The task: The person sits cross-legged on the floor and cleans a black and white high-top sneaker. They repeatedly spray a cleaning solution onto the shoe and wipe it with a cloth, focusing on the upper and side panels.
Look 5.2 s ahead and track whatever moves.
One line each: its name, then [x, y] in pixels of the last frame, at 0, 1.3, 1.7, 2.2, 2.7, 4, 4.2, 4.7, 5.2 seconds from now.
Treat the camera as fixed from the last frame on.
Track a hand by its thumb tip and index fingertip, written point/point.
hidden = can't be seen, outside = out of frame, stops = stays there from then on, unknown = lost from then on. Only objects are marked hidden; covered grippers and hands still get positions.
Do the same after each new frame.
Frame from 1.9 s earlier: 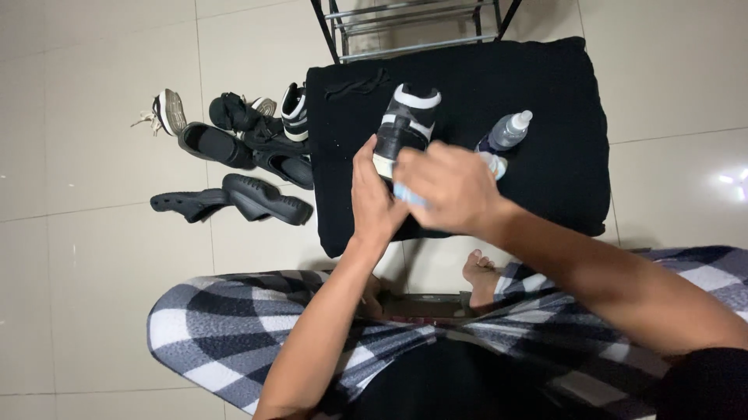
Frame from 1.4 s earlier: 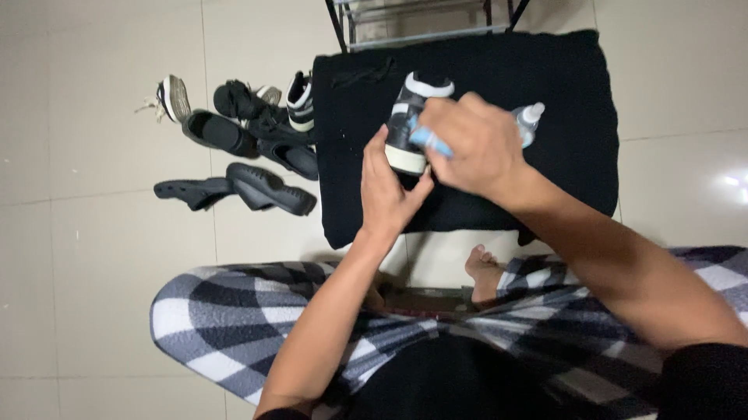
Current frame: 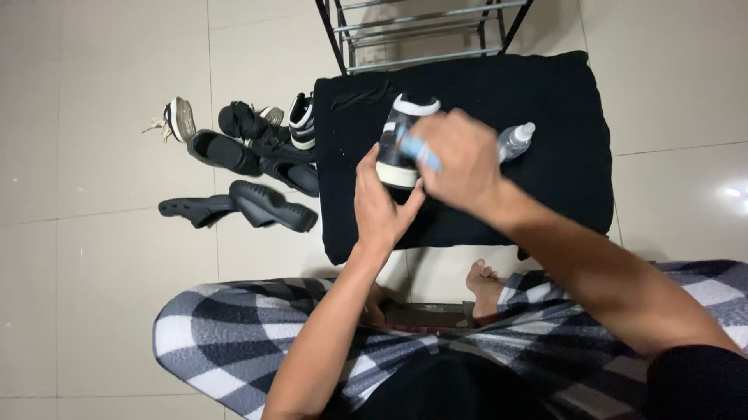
black and white high-top sneaker: [403, 140] [385, 129] [383, 131] [383, 132] [379, 132] [380, 133] [383, 132] [396, 135] [410, 149]
gray cloth with light blue trim: [421, 152] [459, 183] [465, 177] [466, 173] [435, 178] [466, 178] [474, 214] stops
clear spray bottle with purple label: [513, 142] [513, 142] [513, 142] [513, 142] [513, 142] [513, 142] [513, 142] [508, 143] [499, 161]
left hand: [419, 183]/[376, 144] [396, 168]/[351, 130] [392, 168]/[348, 136] [393, 169]/[349, 136] [388, 167]/[342, 136] [389, 168]/[345, 137] [390, 167]/[346, 135] [405, 173]/[362, 136] [416, 190]/[378, 151]
right hand: [421, 149]/[415, 133] [469, 157]/[435, 147] [472, 164]/[438, 160] [465, 165]/[448, 152] [463, 185]/[477, 164] [488, 201]/[494, 169] [539, 164]/[533, 153] [528, 122]/[498, 129] [527, 93]/[459, 162]

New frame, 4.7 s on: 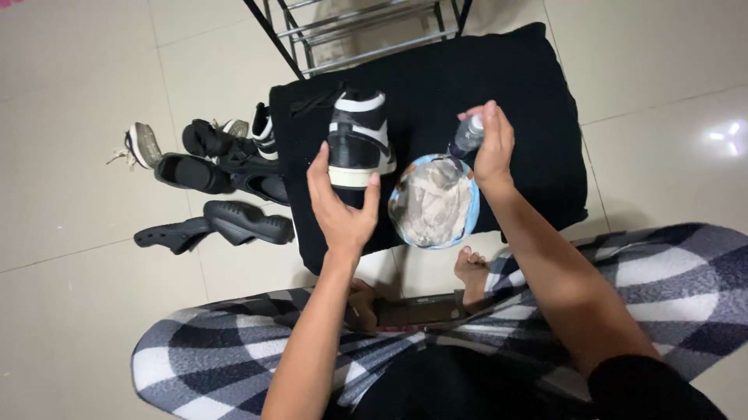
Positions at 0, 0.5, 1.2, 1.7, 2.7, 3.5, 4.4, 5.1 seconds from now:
black and white high-top sneaker: [359, 138] [374, 151] [379, 159] [379, 158] [375, 156] [368, 151] [356, 141] [359, 153]
gray cloth with light blue trim: [434, 202] [434, 202] [434, 202] [434, 202] [434, 202] [434, 202] [437, 197] [387, 136]
clear spray bottle with purple label: [467, 135] [442, 162] [428, 192] [428, 193] [437, 192] [453, 151] [469, 123] [469, 123]
left hand: [374, 175]/[323, 143] [387, 191]/[341, 157] [395, 198]/[351, 164] [395, 197]/[351, 162] [389, 194]/[344, 162] [382, 189]/[335, 159] [373, 179]/[321, 149] [392, 188]/[335, 147]
right hand: [496, 106]/[469, 116] [485, 80]/[424, 158] [404, 131]/[401, 174] [400, 134]/[401, 176] [412, 126]/[410, 169] [450, 105]/[440, 133] [456, 182]/[450, 179] [380, 161]/[368, 131]

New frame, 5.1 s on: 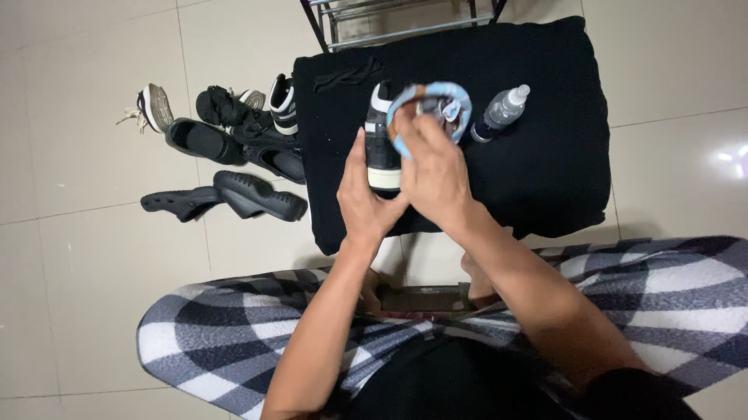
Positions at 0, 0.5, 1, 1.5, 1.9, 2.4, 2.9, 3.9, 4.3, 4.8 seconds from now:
black and white high-top sneaker: [383, 135] [387, 132] [397, 136] [398, 130] [395, 133] [394, 135] [390, 138] [387, 137] stops
gray cloth with light blue trim: [435, 114] [419, 131] [424, 93] [423, 131] [427, 127] [427, 121] [430, 111] [425, 131] [427, 132] [421, 131]
right hand: [405, 145]/[396, 113] [407, 168]/[389, 135] [416, 127]/[405, 98] [408, 168]/[388, 144] [410, 159]/[393, 132] [421, 135]/[409, 108] [415, 134]/[405, 103] [410, 157]/[397, 126] [409, 156]/[400, 124] [402, 151]/[394, 122]

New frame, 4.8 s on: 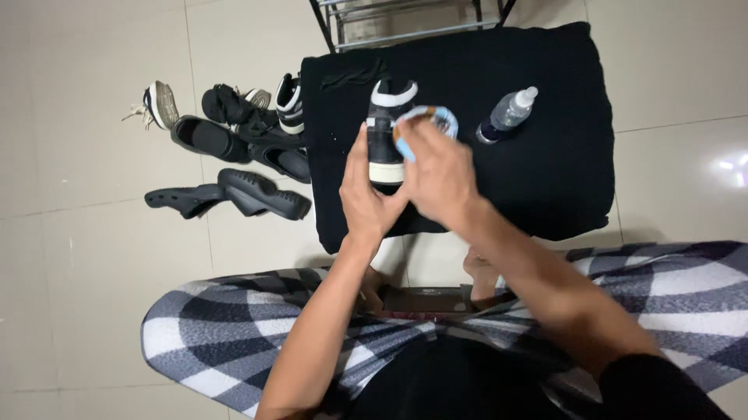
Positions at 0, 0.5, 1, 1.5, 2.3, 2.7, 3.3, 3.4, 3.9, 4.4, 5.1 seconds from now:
black and white high-top sneaker: [388, 131] [393, 130] [397, 130] [400, 133] [378, 122] [352, 118] [377, 126] [378, 129] stops
gray cloth with light blue trim: [428, 126] [429, 111] [438, 105] [439, 115] [465, 167] [457, 178] [488, 180] stops
clear spray bottle with purple label: [507, 114] [507, 114] [507, 114] [507, 114] [507, 114] [507, 114] [507, 114] [507, 114] [535, 106] [434, 201] [433, 185]
left hand: [414, 165]/[364, 120] [417, 170]/[370, 122] [418, 172]/[372, 122] [421, 175]/[375, 123] [390, 165]/[341, 115] [361, 153]/[308, 120] [376, 164]/[333, 123] [379, 165]/[337, 124] [379, 164]/[341, 122] [386, 172]/[348, 122] [384, 175]/[349, 123]
right hand: [408, 147]/[400, 118] [419, 119]/[410, 92] [424, 123]/[414, 96] [424, 130]/[414, 109] [481, 142]/[473, 129] [479, 167]/[489, 161] [539, 89]/[522, 76] [507, 88]/[497, 79] [634, 72]/[552, 72] [462, 112]/[419, 182] [437, 108]/[412, 161]

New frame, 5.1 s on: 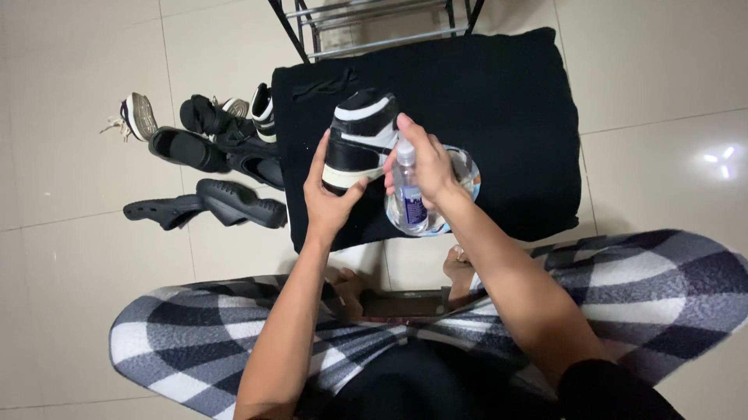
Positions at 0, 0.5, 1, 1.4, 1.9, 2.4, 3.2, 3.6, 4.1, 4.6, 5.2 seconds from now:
black and white high-top sneaker: [361, 140] [360, 142] [357, 139] [360, 135] [362, 134] [362, 133] [344, 131] [344, 134] [337, 137] [344, 132] [345, 137]
gray cloth with light blue trim: [450, 184] [450, 184] [450, 184] [450, 184] [450, 184] [450, 184] [450, 184] [408, 155] [329, 126] [333, 118] [320, 117]
clear spray bottle with purple label: [408, 190] [404, 192] [400, 191] [398, 204] [398, 212] [399, 214] [466, 111] stops
left hand: [365, 181]/[331, 131] [365, 181]/[330, 133] [363, 179]/[329, 131] [362, 175]/[327, 127] [362, 173]/[327, 126] [361, 170]/[325, 125] [336, 165]/[303, 138] [348, 168]/[307, 134] [356, 170]/[311, 124] [364, 171]/[321, 122] [373, 171]/[324, 122]
right hand: [411, 116]/[391, 167] [402, 119]/[386, 161] [398, 121]/[381, 169] [384, 137]/[375, 178] [381, 144]/[374, 187] [389, 147]/[380, 190] [463, 143]/[503, 130] [406, 166]/[415, 161] [340, 129]/[329, 106] [364, 151]/[345, 134] [349, 144]/[331, 119]

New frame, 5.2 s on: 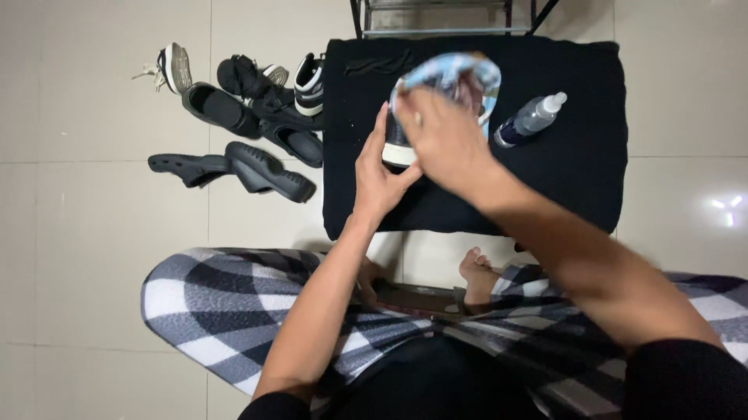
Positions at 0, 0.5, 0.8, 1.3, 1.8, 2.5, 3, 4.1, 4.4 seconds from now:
black and white high-top sneaker: [403, 121] [417, 126] [422, 120] [420, 127] [419, 119] [424, 119] [419, 125] [417, 133] [415, 130]
gray cloth with light blue trim: [453, 91] [465, 86] [465, 104] [463, 136] [458, 163] [459, 164] [462, 165] [466, 180] [461, 147]
left hand: [424, 161]/[384, 102] [436, 169]/[395, 107] [439, 165]/[396, 106] [437, 170]/[401, 112] [432, 164]/[392, 105] [438, 167]/[402, 102] [433, 168]/[398, 105] [432, 178]/[400, 118] [421, 176]/[389, 117]
right hand: [411, 129]/[399, 99] [442, 114]/[429, 81] [436, 129]/[428, 107] [444, 126]/[432, 100] [440, 142]/[429, 115] [445, 96]/[438, 80] [444, 88]/[434, 75] [441, 108]/[431, 94] [427, 177]/[414, 161]

